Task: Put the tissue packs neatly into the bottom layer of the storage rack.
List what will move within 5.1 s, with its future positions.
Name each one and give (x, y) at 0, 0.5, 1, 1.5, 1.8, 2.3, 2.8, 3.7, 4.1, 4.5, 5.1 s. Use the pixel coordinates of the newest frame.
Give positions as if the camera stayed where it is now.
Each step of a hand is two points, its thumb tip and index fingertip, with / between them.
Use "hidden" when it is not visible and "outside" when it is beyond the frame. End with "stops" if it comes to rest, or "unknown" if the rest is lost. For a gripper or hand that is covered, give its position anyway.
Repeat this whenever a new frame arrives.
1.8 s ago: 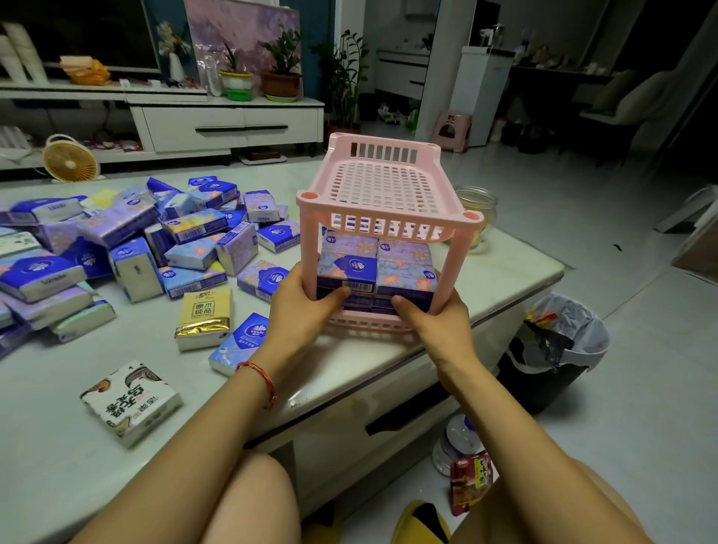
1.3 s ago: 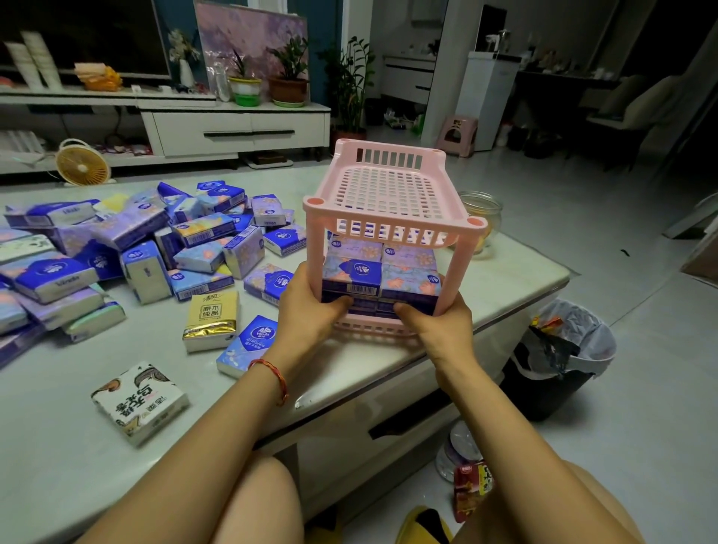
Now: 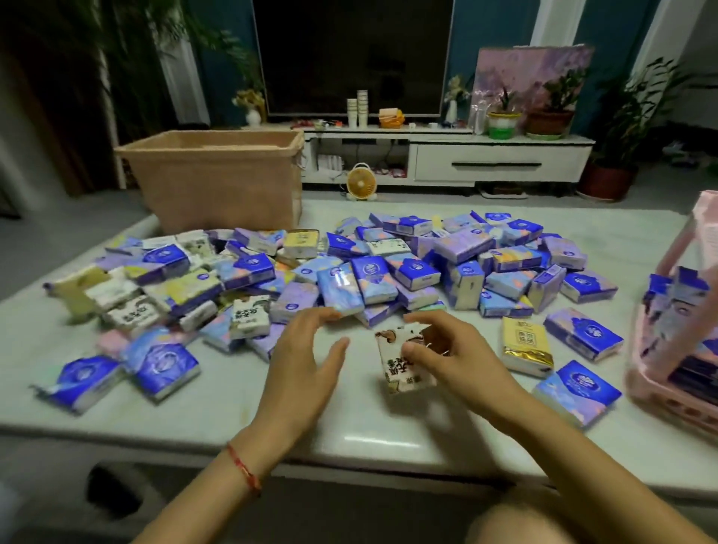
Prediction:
pink plastic storage rack: (684, 320) (684, 320) (684, 320) (684, 320) (684, 320) (684, 320) outside outside outside outside outside
white printed tissue pack: (404, 358) (463, 345) outside outside outside outside outside outside hidden hidden hidden
white printed tissue pack: (250, 316) (251, 319) (637, 384) outside outside outside (715, 389) (715, 389) hidden hidden hidden
left hand: (342, 332)/(339, 306) (256, 342)/(265, 302) (582, 375)/(592, 351) (693, 396)/outside (668, 405)/outside (705, 423)/(701, 380) (619, 389)/(588, 330) (516, 361)/(477, 314) (502, 410)/(477, 392) (546, 369)/(557, 359) (572, 385)/(560, 330)
right hand: (398, 340)/(397, 315) (479, 348)/(483, 327) outside outside outside outside outside (609, 371)/(621, 347) (532, 334)/(539, 307) (618, 402)/(590, 364) (577, 317)/(574, 303)

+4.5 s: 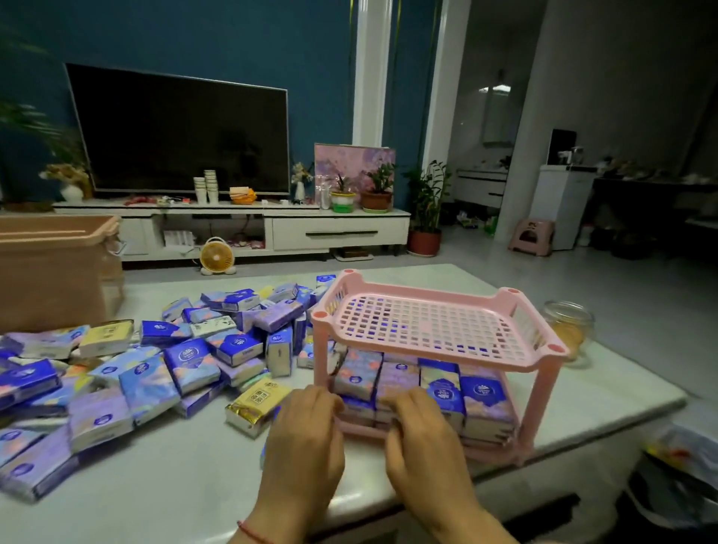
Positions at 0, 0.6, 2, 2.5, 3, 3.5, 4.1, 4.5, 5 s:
left hand: (337, 416)/(347, 404) (371, 423)/(364, 377) (394, 481)/(392, 409) (404, 426)/(392, 366) (410, 415)/(388, 359) (277, 428)/(289, 410) outside outside outside
right hand: (390, 428)/(374, 402) (375, 363)/(377, 351) (443, 396)/(460, 364) (447, 370)/(452, 363) (433, 365)/(449, 340) (370, 449)/(352, 422) (4, 461)/outside outside outside

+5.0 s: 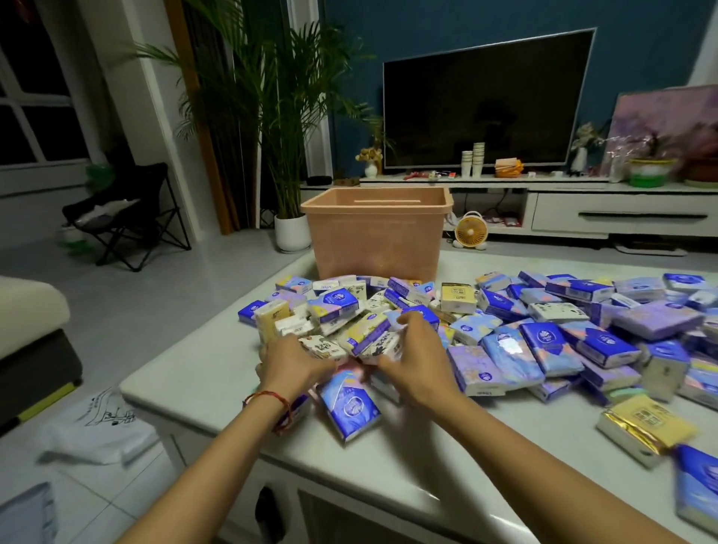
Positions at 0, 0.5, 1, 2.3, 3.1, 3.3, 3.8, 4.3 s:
white printed tissue pack: (323, 349) (610, 402) hidden hidden outside outside outside outside
white printed tissue pack: (381, 348) outside hidden hidden hidden hidden hidden hidden
left hand: (347, 359)/(318, 346) (667, 456)/(580, 366) unknown
right hand: (375, 350)/(398, 318) outside unknown

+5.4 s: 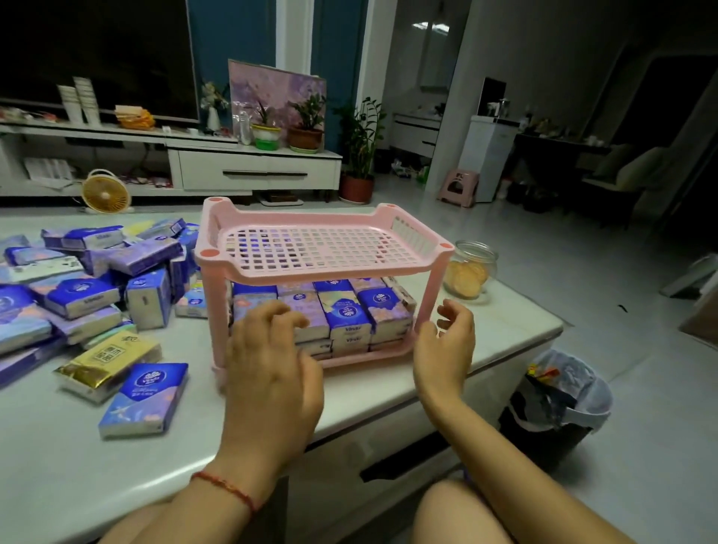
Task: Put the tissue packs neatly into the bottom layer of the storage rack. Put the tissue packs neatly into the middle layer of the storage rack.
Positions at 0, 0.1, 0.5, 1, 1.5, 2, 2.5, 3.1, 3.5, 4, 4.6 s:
blue and pastel tissue pack: hidden hidden (12, 319) (12, 319) (12, 319) (12, 319) outside (197, 157) (270, 222) (261, 225) (261, 225)
blue and pastel tissue pack: (76, 295) (76, 295) (76, 295) (76, 295) (76, 295) (76, 295) (64, 290) (304, 194) (308, 224) stops
lilac tissue pack: (86, 324) (86, 324) (86, 324) (86, 324) (86, 324) (86, 324) (86, 324) (86, 324) (86, 324) (86, 324) (66, 310)
left hand: (305, 347)/(300, 316) (325, 345)/(324, 323) (312, 298)/(286, 302) (330, 298)/(293, 290) (289, 357)/(299, 343) outside (11, 333)/outside (219, 182)/(212, 157) (270, 234)/(269, 219) (10, 289)/(16, 278) outside
right hand: (426, 314)/(437, 298) (405, 316)/(399, 303) (353, 274)/(358, 250) (340, 284)/(351, 256) (352, 349)/(336, 327) (111, 350)/(79, 331) (49, 305)/(66, 273) (291, 213)/(301, 195) (316, 228)/(300, 212) (184, 230)/(164, 220) (49, 321)/(76, 281)

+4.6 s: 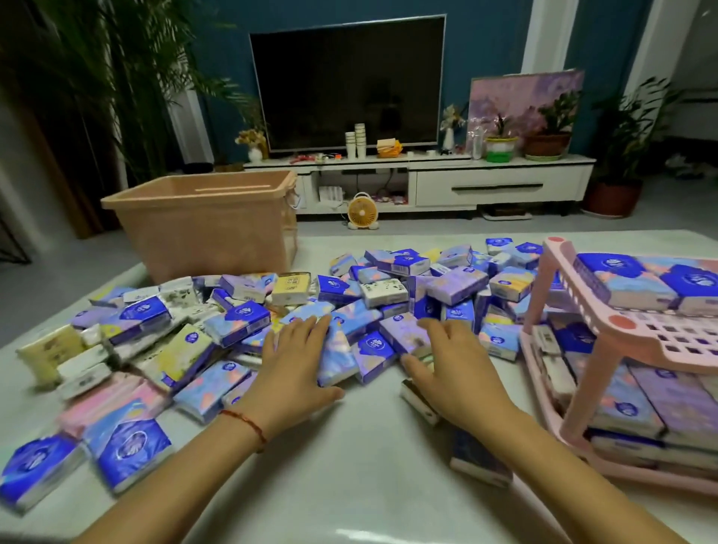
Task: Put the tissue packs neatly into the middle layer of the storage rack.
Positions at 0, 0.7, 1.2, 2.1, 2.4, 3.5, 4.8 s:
light blue tissue pack: (334, 353) (504, 229) outside outside outside outside outside
lilac tissue pack: (406, 334) outside outside stops
blue starfish tissue pack: (480, 458) (480, 458) hidden hidden hidden (480, 446) outside
left hand: (349, 380)/(330, 308) (548, 274)/(512, 193) outside outside (665, 264)/(662, 240) (395, 419)/(392, 387) outside/(652, 299)
right hand: (403, 345)/(416, 311) outside outside outside outside (481, 445)/(462, 403) outside

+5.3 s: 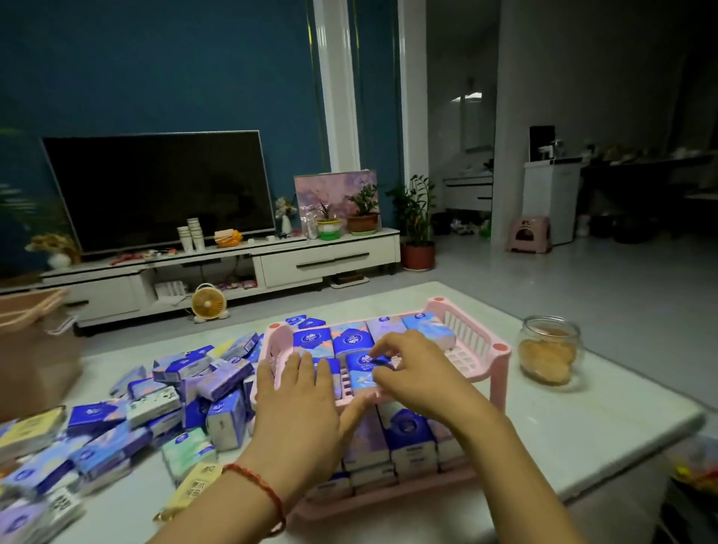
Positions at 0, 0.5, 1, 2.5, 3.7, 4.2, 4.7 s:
blue and purple tissue pack: (328, 378) (310, 372) stops
light blue tissue pack: (110, 449) (110, 449) (110, 449) (248, 337) (470, 330) (454, 346) (457, 357)
lilac tissue pack: (224, 378) (224, 378) (224, 378) (377, 313) (412, 368) (412, 368) hidden
left hand: (371, 386)/(328, 346) (374, 399)/(337, 344) outside/(78, 535) (262, 369)/(264, 310) (431, 339)/(423, 295) (422, 313)/(422, 309) (454, 343)/(452, 325)
right hand: (374, 361)/(362, 346) (367, 353)/(359, 343) (202, 463)/(173, 462) (375, 332)/(376, 303) (487, 316)/(477, 310) (465, 325)/(473, 323) (466, 328)/(470, 326)

